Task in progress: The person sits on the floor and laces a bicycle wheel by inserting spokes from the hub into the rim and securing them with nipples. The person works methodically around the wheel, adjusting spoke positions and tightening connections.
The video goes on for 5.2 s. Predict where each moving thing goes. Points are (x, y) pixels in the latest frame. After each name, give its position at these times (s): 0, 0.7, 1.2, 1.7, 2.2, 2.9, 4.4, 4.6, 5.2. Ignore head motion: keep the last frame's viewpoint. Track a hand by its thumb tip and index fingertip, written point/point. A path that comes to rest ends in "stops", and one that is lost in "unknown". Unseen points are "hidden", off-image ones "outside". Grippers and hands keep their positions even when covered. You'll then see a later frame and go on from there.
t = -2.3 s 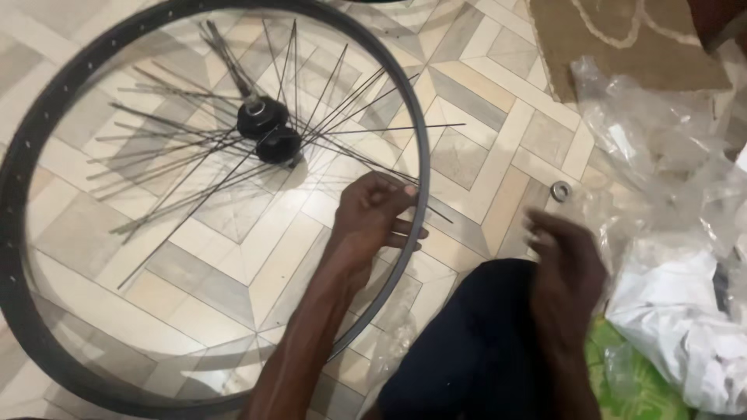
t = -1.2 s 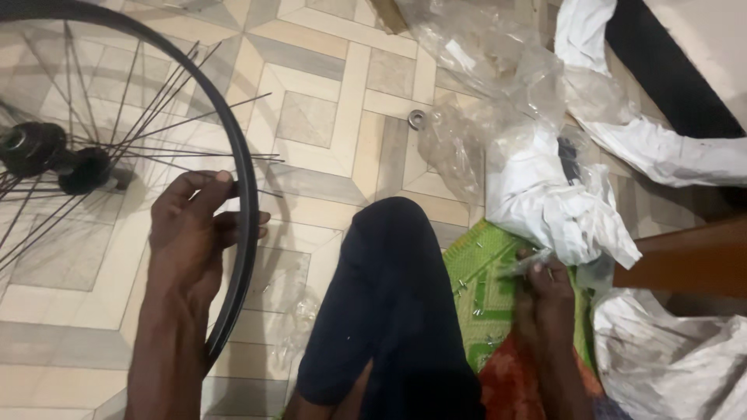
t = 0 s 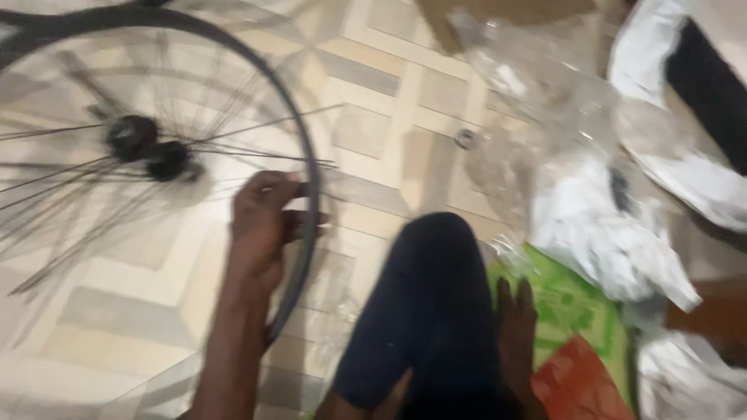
partly laced black bicycle wheel: (105, 198) (103, 240) (103, 246) (116, 236) (112, 231) (110, 233) (109, 233) (111, 235) (111, 223)
handful of silver spoke nipples: hidden hidden hidden (485, 218) (257, 112) (227, 53) (241, 76) (267, 88) (330, 203)
left hand: (295, 177)/(294, 182) (296, 163)/(300, 170) (296, 165)/(299, 172) (301, 154)/(302, 164) (297, 151)/(296, 165) (298, 151)/(299, 162) (296, 152)/(291, 157) (302, 149)/(296, 159) (304, 141)/(302, 150)
right hand: (499, 297)/(512, 278) (494, 267)/(490, 265) (531, 244)/(523, 243) (510, 167)/(496, 170) (344, 89)/(338, 91) (337, 90)/(337, 89) (329, 68)/(333, 80) (350, 60)/(344, 78) (365, 161)/(364, 174)

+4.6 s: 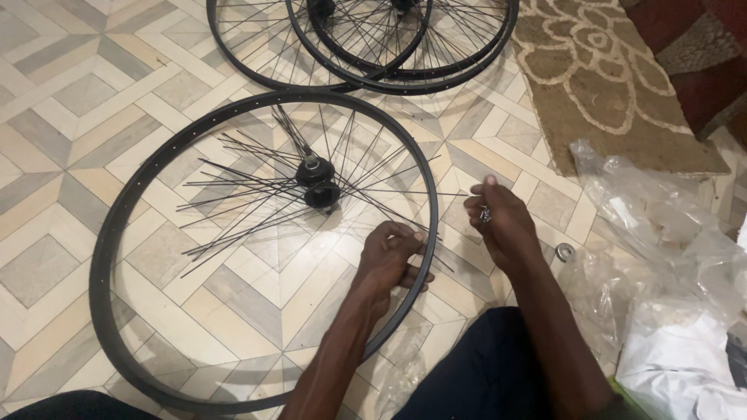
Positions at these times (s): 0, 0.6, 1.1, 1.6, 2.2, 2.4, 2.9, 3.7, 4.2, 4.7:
partly laced black bicycle wheel: (264, 251) (267, 242) (266, 242) (266, 243) (265, 241) (268, 240) (276, 237) (284, 232) stops
handful of silver spoke nipples: (484, 215) (474, 294) (466, 288) (459, 281) (460, 274) (459, 277) (428, 296) (428, 291) stops
left hand: (423, 233)/(412, 238) (426, 228)/(420, 233) (424, 227)/(420, 232) (422, 227)/(416, 232) (417, 223)/(417, 228) (416, 222)/(416, 226) (418, 224)/(421, 224) (305, 204)/(321, 205) (332, 211)/(316, 201) (277, 209)/(277, 192)
right hand: (484, 178)/(472, 188) (467, 258)/(461, 269) (462, 265)/(461, 257) (464, 247)/(446, 252) (459, 247)/(454, 245) (464, 249)/(458, 243) (411, 267)/(428, 250) (406, 262)/(430, 231) stops

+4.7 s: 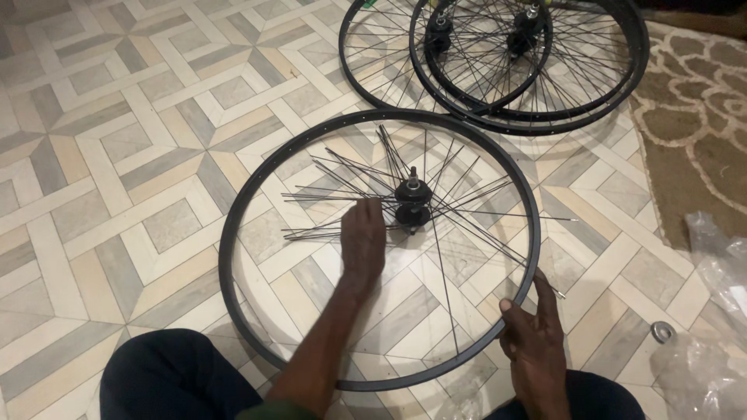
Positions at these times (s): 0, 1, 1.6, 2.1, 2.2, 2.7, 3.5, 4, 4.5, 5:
handful of silver spoke nipples: (516, 337) (533, 340) (567, 340) (565, 337) (565, 340) (553, 344) (546, 329) (541, 333) (545, 330) (539, 332)
left hand: (373, 223)/(378, 208) (509, 299)/(502, 310) (527, 282)/(516, 282) (527, 280)/(518, 282) (532, 281)/(522, 286) (528, 280)/(516, 283) (526, 285)/(514, 285) (513, 271)/(508, 278) stops
right hand: (501, 302)/(527, 275) (525, 300)/(542, 270) (572, 313)/(560, 301) (574, 307)/(571, 308) (575, 313)/(575, 305) (558, 315)/(553, 310) (547, 298)/(539, 293) (551, 298)/(540, 294) (546, 299)/(543, 289) (554, 298)/(535, 294)

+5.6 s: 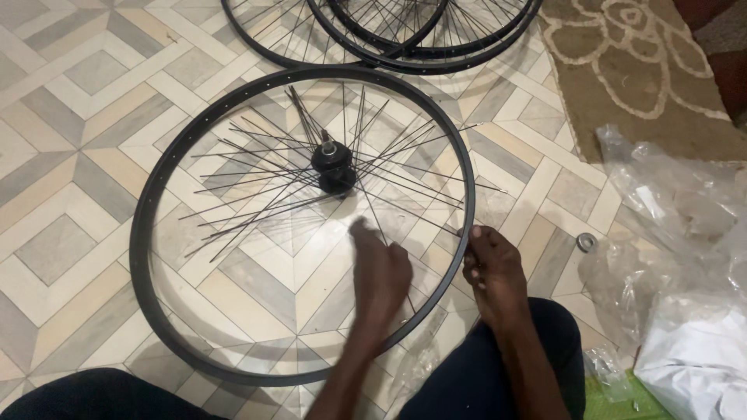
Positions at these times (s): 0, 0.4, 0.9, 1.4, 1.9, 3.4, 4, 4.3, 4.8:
partly laced black bicycle wheel: (302, 224) (313, 214) (316, 219) (301, 213) (300, 219) (307, 219) (308, 218) (307, 221) (316, 220)
handful of silver spoke nipples: (479, 272) (486, 246) (505, 262) (487, 266) (479, 268) (463, 285) (463, 277) (461, 284) (457, 269)
left hand: (392, 239)/(360, 209) (438, 250)/(434, 251) (452, 212)/(450, 216) (454, 216)/(449, 223) (455, 224)/(448, 228) (418, 220)/(423, 232) (412, 302)/(405, 306) (459, 273)/(465, 261) (341, 179)/(325, 150)
right hand: (475, 229)/(466, 241) (504, 219)/(483, 222) (514, 237)/(510, 231) (489, 241)/(484, 236) (478, 231)/(466, 233) (451, 255)/(446, 244) (482, 241)/(449, 244) (495, 235)/(449, 241) (465, 245)/(446, 248)

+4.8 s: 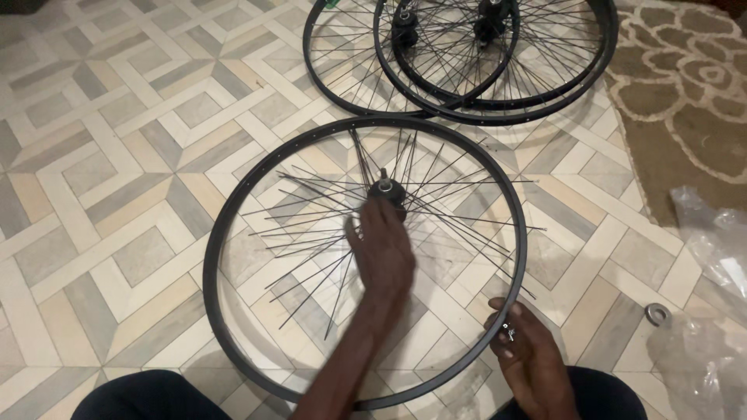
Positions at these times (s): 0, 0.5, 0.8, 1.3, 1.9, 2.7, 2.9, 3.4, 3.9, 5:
partly laced black bicycle wheel: (364, 261) (368, 261) (370, 257) (372, 254) (370, 255) (363, 255) (366, 266) (365, 268) (363, 266) (346, 267)
handful of silver spoke nipples: (508, 333) (513, 334) (516, 329) (518, 328) (518, 331) (522, 329) (546, 323) (560, 330) (554, 331) (539, 328)
left hand: (394, 226)/(381, 196) (351, 235)/(358, 211) (365, 247)/(359, 229) (409, 246)/(407, 239) (371, 252)/(388, 248) (482, 293)/(485, 303) (487, 284)/(489, 293) (490, 268)/(492, 276) (496, 267)/(490, 275) (498, 278)/(490, 284)
right hand: (518, 307)/(496, 307) (507, 310)/(496, 304) (512, 303)/(497, 296) (514, 302)/(500, 293) (515, 303)/(500, 295) (533, 302)/(511, 296) (554, 310)/(544, 291) (573, 309)/(568, 290) (565, 308)/(560, 293) (536, 302)/(531, 293)

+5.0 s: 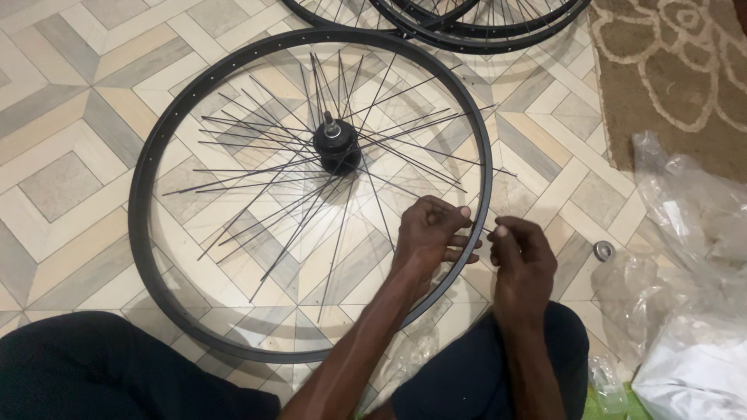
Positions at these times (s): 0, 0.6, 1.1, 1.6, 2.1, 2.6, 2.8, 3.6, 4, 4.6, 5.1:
partly laced black bicycle wheel: (310, 195) (307, 198) (306, 200) (312, 195) (324, 193) (328, 189) (328, 187) (328, 185) (320, 179) (316, 181) (314, 184)
handful of silver spoke nipples: (500, 254) (494, 257) (495, 255) (491, 259) (500, 269) (513, 246) (508, 252) (498, 249) (496, 251) (493, 253) (492, 257)
left hand: (466, 207)/(457, 213) (454, 202)/(454, 212) (453, 202)/(454, 213) (423, 228)/(387, 205) (449, 247)/(445, 249) (466, 202)/(459, 207) (465, 195)/(458, 203) (468, 193)/(457, 202) (478, 201)/(469, 209) (476, 206)/(467, 213) (466, 195)/(461, 203)
right hand: (499, 230)/(495, 223) (511, 220)/(489, 220) (504, 220)/(492, 214) (501, 220)/(476, 222) (538, 221)/(500, 217) (533, 232)/(522, 222) (522, 225)/(515, 221) (509, 219)/(501, 216) (504, 227)/(502, 219) (500, 230)/(496, 224) (505, 223)/(495, 218)

